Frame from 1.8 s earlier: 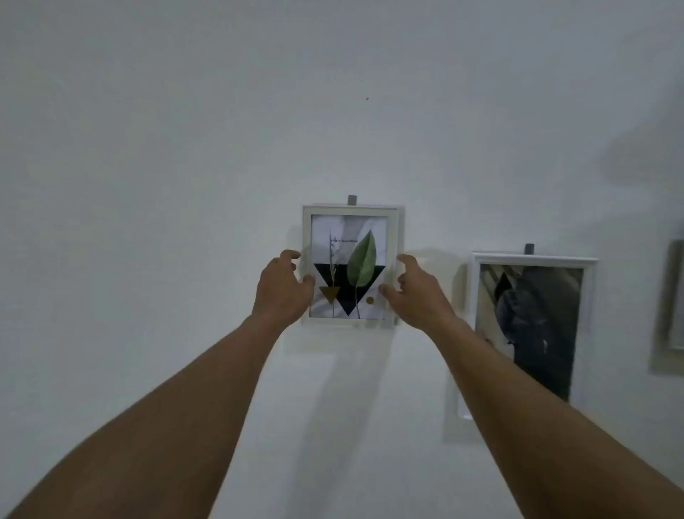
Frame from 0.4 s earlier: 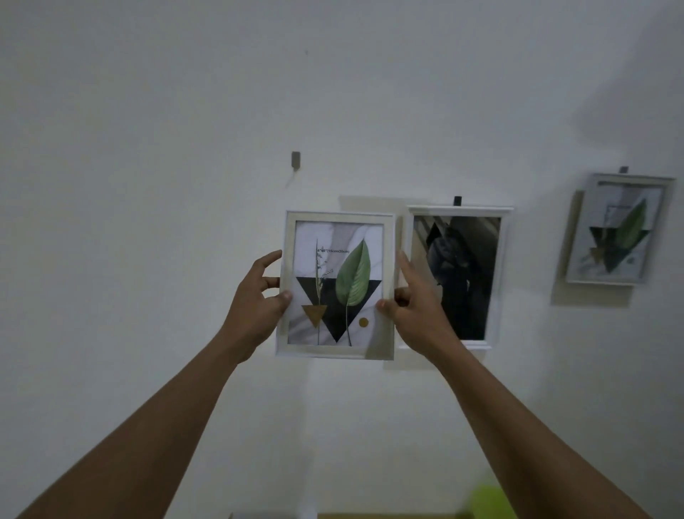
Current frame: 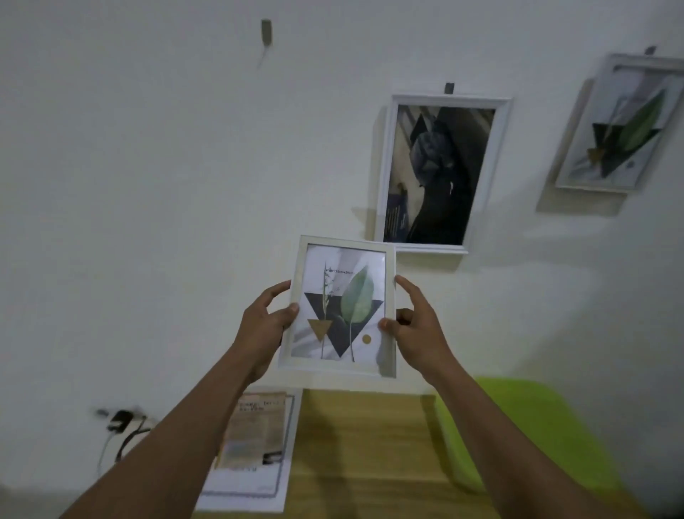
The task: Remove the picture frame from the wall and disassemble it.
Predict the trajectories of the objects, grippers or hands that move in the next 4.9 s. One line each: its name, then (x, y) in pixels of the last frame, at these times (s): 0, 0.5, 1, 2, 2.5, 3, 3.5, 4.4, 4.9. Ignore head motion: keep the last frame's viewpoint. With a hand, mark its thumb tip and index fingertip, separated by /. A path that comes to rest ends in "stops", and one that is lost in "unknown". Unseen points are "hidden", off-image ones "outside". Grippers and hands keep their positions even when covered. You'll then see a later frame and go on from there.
small white-grey picture frame: (339, 306) (357, 412) (385, 444) (362, 485) stops
brown backing board: hidden hidden (380, 430) (363, 487) stops
leaf art print: (339, 305) (357, 413) hidden hidden hidden hidden hidden hidden hidden
left hand: (296, 307)/(296, 283) (334, 431)/(333, 379) (391, 487)/(385, 434) (342, 495)/(329, 452) (341, 501)/(325, 457) outside/(325, 472) outside/(324, 473) outside/(324, 467) outside/(325, 466)
right hand: (383, 320)/(394, 277) (373, 408)/(380, 393) (389, 415)/(392, 390) (400, 490)/(403, 447) (385, 487)/(390, 457) outside outside (399, 490)/(400, 478) (398, 492)/(400, 478)

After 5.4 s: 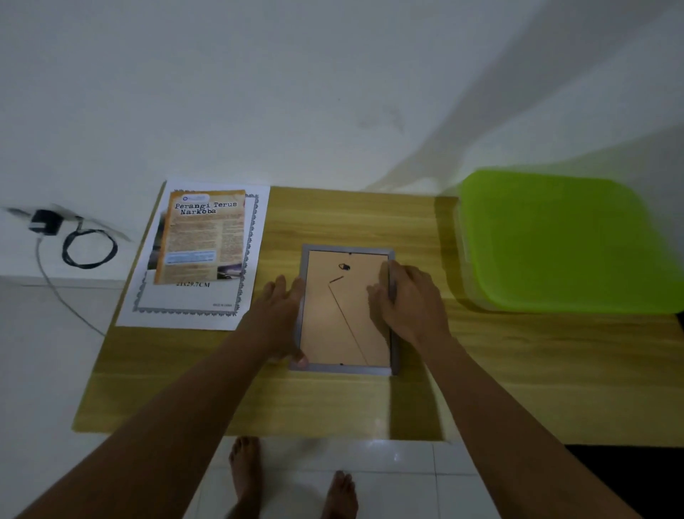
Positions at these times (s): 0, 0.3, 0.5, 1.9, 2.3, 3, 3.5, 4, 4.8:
small white-grey picture frame: (344, 309) (344, 309) (344, 309) (344, 309) (344, 309) (344, 309) (339, 311) (336, 313) (328, 318)
brown backing board: (345, 308) (345, 308) (345, 308) (345, 308) (345, 300) (401, 243) (408, 239) (411, 240) (417, 238)
left hand: (308, 362)/(301, 273) (305, 372)/(299, 275) (305, 371)/(298, 275) (302, 373)/(297, 277) (295, 373)/(295, 277) (306, 358)/(299, 274) (301, 358)/(294, 274) (307, 359)/(304, 275) (301, 361)/(298, 277)
right hand: (381, 285)/(391, 267) (352, 255)/(354, 248) (352, 250)/(354, 245) (343, 316)/(363, 297) (343, 306)/(360, 299) (399, 239)/(413, 238) (405, 241)/(426, 229) (403, 249)/(413, 246) (410, 245)/(424, 240)

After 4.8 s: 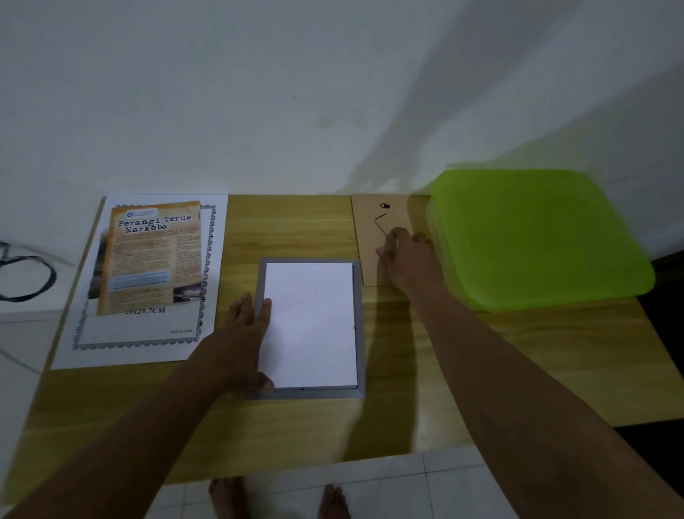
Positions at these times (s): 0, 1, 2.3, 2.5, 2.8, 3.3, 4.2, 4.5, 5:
leaf art print: (309, 324) (305, 327) (316, 318) (316, 313) (312, 279) (352, 310) (441, 372) (437, 374) (435, 377)
left hand: (275, 384)/(265, 293) (289, 361)/(261, 295) (271, 301)/(276, 271) (274, 287)/(270, 250) (280, 267)/(277, 223) (310, 307)/(290, 287) (429, 387)/(414, 347) (423, 392)/(408, 350) (426, 390)/(409, 345)
right hand: (382, 247)/(395, 241) (313, 336)/(337, 282) (339, 316)/(350, 280) (338, 312)/(353, 277) (262, 334)/(308, 284) (399, 340)/(409, 286) (473, 400)/(476, 358) (467, 409)/(468, 363) (466, 406)/(468, 364)

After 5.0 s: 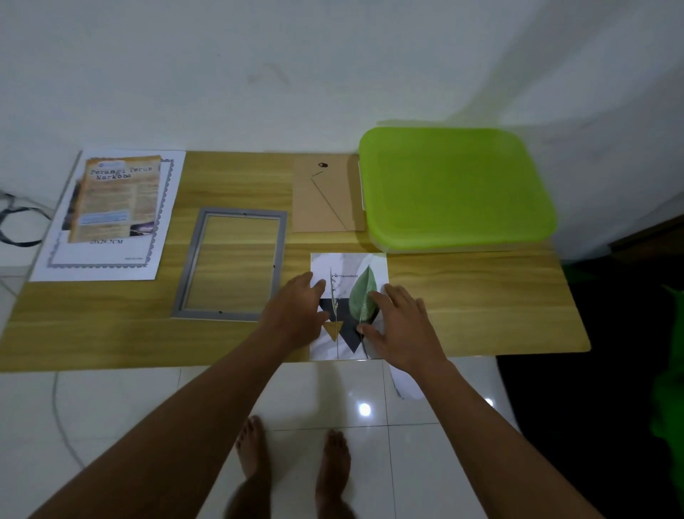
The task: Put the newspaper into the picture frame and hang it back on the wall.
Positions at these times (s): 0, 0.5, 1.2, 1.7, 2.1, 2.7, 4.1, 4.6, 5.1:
orange newspaper leaflet: (115, 199) (115, 199) (113, 196) (116, 198) (101, 193) (103, 152) (233, 272) (234, 262) (236, 260)
left hand: (328, 309)/(321, 275) (189, 250)/(184, 225) (83, 220)/(78, 203) (84, 225)/(80, 198) (55, 193)/(60, 174) (60, 170)/(78, 128) (203, 268)/(194, 236) (207, 277)/(203, 239) (183, 267)/(188, 244)
right hand: (360, 323)/(373, 293) (239, 250)/(245, 227) (130, 217)/(142, 207) (118, 214)/(137, 186) (106, 213)/(111, 176) (51, 212)/(86, 171) (256, 285)/(270, 265) (255, 278)/(260, 253) (274, 236)/(287, 213)

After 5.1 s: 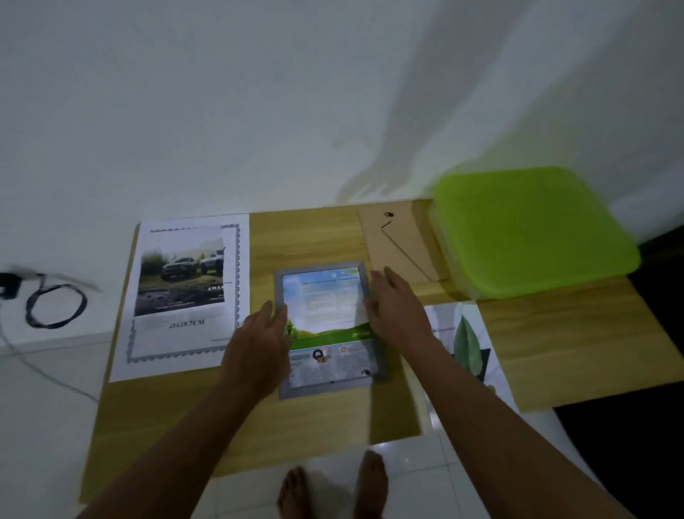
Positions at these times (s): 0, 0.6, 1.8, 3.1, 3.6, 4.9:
brown backing board: (400, 242) (394, 249) (329, 318) (330, 329) (331, 333) (327, 323)
left hand: (283, 345)/(280, 317) (282, 336)/(283, 301) (280, 341)/(282, 316) (280, 341)/(281, 313) (283, 340)/(279, 301) (284, 341)/(279, 301)
right hand: (370, 298)/(376, 271) (394, 240)/(402, 243) (326, 315)/(343, 304) (324, 325)/(345, 307) (326, 329)/(346, 312) (321, 322)/(340, 302)

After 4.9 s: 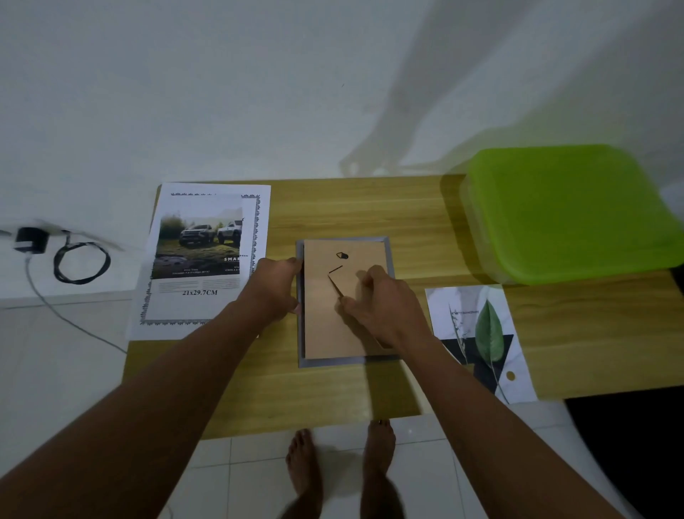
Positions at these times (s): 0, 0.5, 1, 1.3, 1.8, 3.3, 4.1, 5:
left hand: (304, 313)/(299, 273) (305, 312)/(298, 275) (304, 310)/(296, 272) (301, 301)/(298, 263) (299, 301)/(299, 258) stops
right hand: (343, 297)/(362, 278) (344, 295)/(366, 276) (353, 331)/(357, 282) (354, 329)/(357, 287) (346, 346)/(352, 299) (336, 281)/(340, 244) (370, 302)/(397, 274) (366, 320)/(393, 291)

